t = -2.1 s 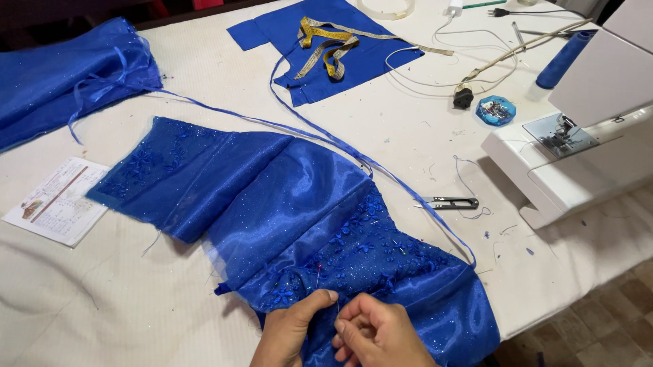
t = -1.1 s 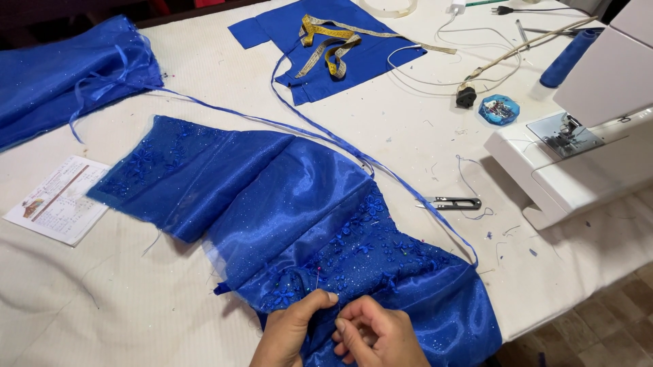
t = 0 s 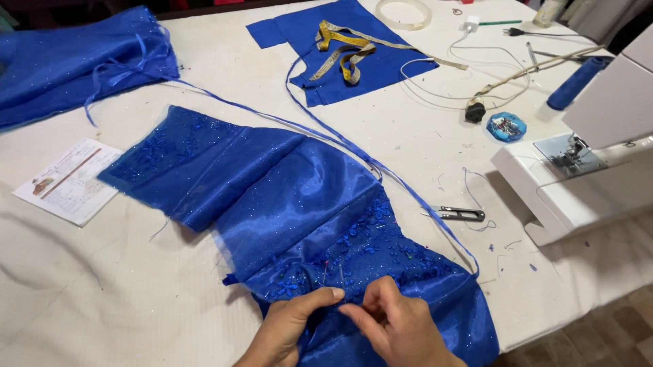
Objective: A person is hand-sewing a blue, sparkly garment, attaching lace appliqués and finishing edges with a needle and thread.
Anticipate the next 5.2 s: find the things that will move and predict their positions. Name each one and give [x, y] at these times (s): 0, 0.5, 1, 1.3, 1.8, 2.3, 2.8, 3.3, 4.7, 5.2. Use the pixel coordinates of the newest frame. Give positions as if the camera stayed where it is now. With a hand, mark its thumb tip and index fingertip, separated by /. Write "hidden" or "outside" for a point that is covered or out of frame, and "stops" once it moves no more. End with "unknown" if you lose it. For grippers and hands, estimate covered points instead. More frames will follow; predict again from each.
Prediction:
blue sparkly garment with lace appliqués: [308, 222] [303, 218] [296, 216] stops
sewing needle with thread: [341, 277] [345, 282] [344, 244] [361, 179] [398, 106] [407, 90] [396, 98] [355, 290] [349, 296] [348, 297]
left hand: [341, 289]/[338, 285] [341, 303]/[340, 288] [335, 291]/[330, 278] [330, 287]/[328, 275] [327, 286]/[327, 279] [327, 289]/[327, 279] [340, 297]/[330, 276] [336, 304]/[337, 289] stops
right hand: [357, 308]/[370, 289] [347, 273]/[346, 270] [348, 235]/[348, 240] [362, 193]/[359, 200] [403, 112]/[404, 107] [413, 95]/[418, 91] [407, 103]/[413, 98] [377, 284]/[364, 278] [370, 296]/[359, 293] [369, 295]/[358, 292]

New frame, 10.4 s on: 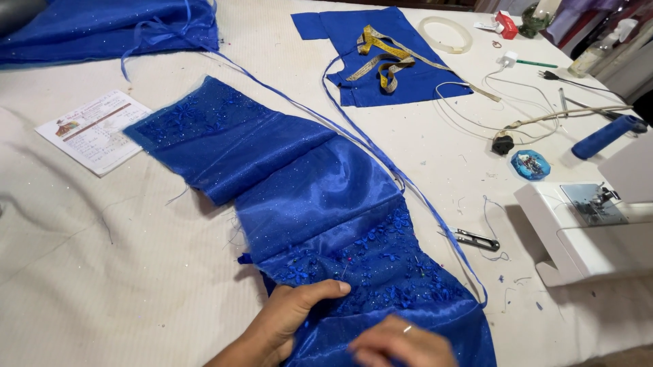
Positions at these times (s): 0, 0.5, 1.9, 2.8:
right hand: [375, 336]/[366, 327] [378, 320]/[371, 310] [372, 309]/[368, 305] [370, 307]/[369, 304]

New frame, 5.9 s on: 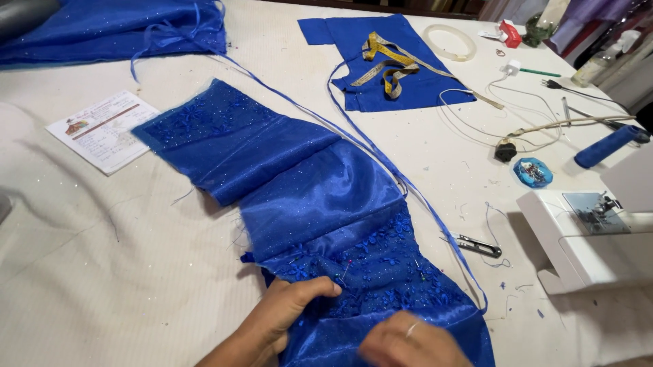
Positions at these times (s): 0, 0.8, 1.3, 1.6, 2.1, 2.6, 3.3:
left hand: [338, 289]/[337, 270] [345, 295]/[339, 268] stops
right hand: [365, 365]/[358, 349] [385, 305]/[370, 290] [381, 304]/[365, 291] [375, 302]/[365, 291] stops

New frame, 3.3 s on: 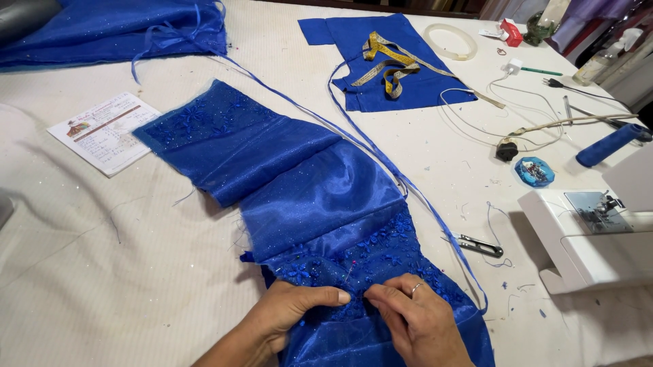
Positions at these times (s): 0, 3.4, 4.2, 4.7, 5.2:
sewing needle with thread: [360, 296] hidden [341, 319] stops
left hand: [349, 298]/[344, 269] [354, 284]/[341, 266] [349, 274]/[330, 246] stops
right hand: [376, 301]/[367, 290] [351, 350]/[351, 346] [337, 334]/[335, 339] [337, 335]/[335, 339] [335, 331]/[334, 333]

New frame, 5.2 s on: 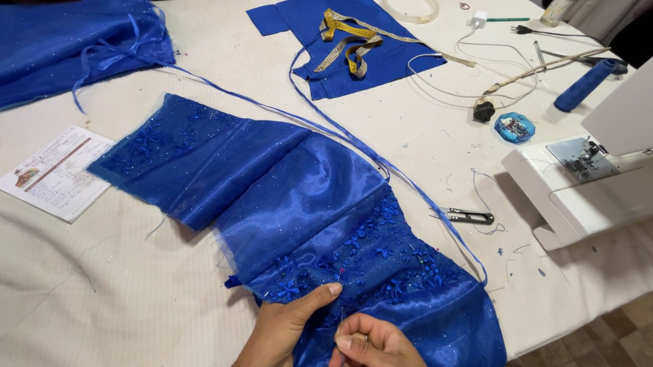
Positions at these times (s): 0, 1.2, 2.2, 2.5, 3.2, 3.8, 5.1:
sewing needle with thread: [341, 320] [333, 308] [335, 306] [334, 306] [338, 308] [338, 307] [357, 272]
left hand: [341, 285]/[317, 256] [352, 286]/[337, 296] [349, 284]/[334, 294] [348, 286]/[334, 298] [349, 287]/[337, 288] [351, 285]/[338, 294] [347, 284]/[346, 279]
right hand: [338, 337]/[337, 340] [322, 322]/[326, 321] [324, 319]/[331, 317] [324, 317]/[330, 317] [333, 320]/[336, 318] [330, 319]/[334, 316] [360, 277]/[359, 271]

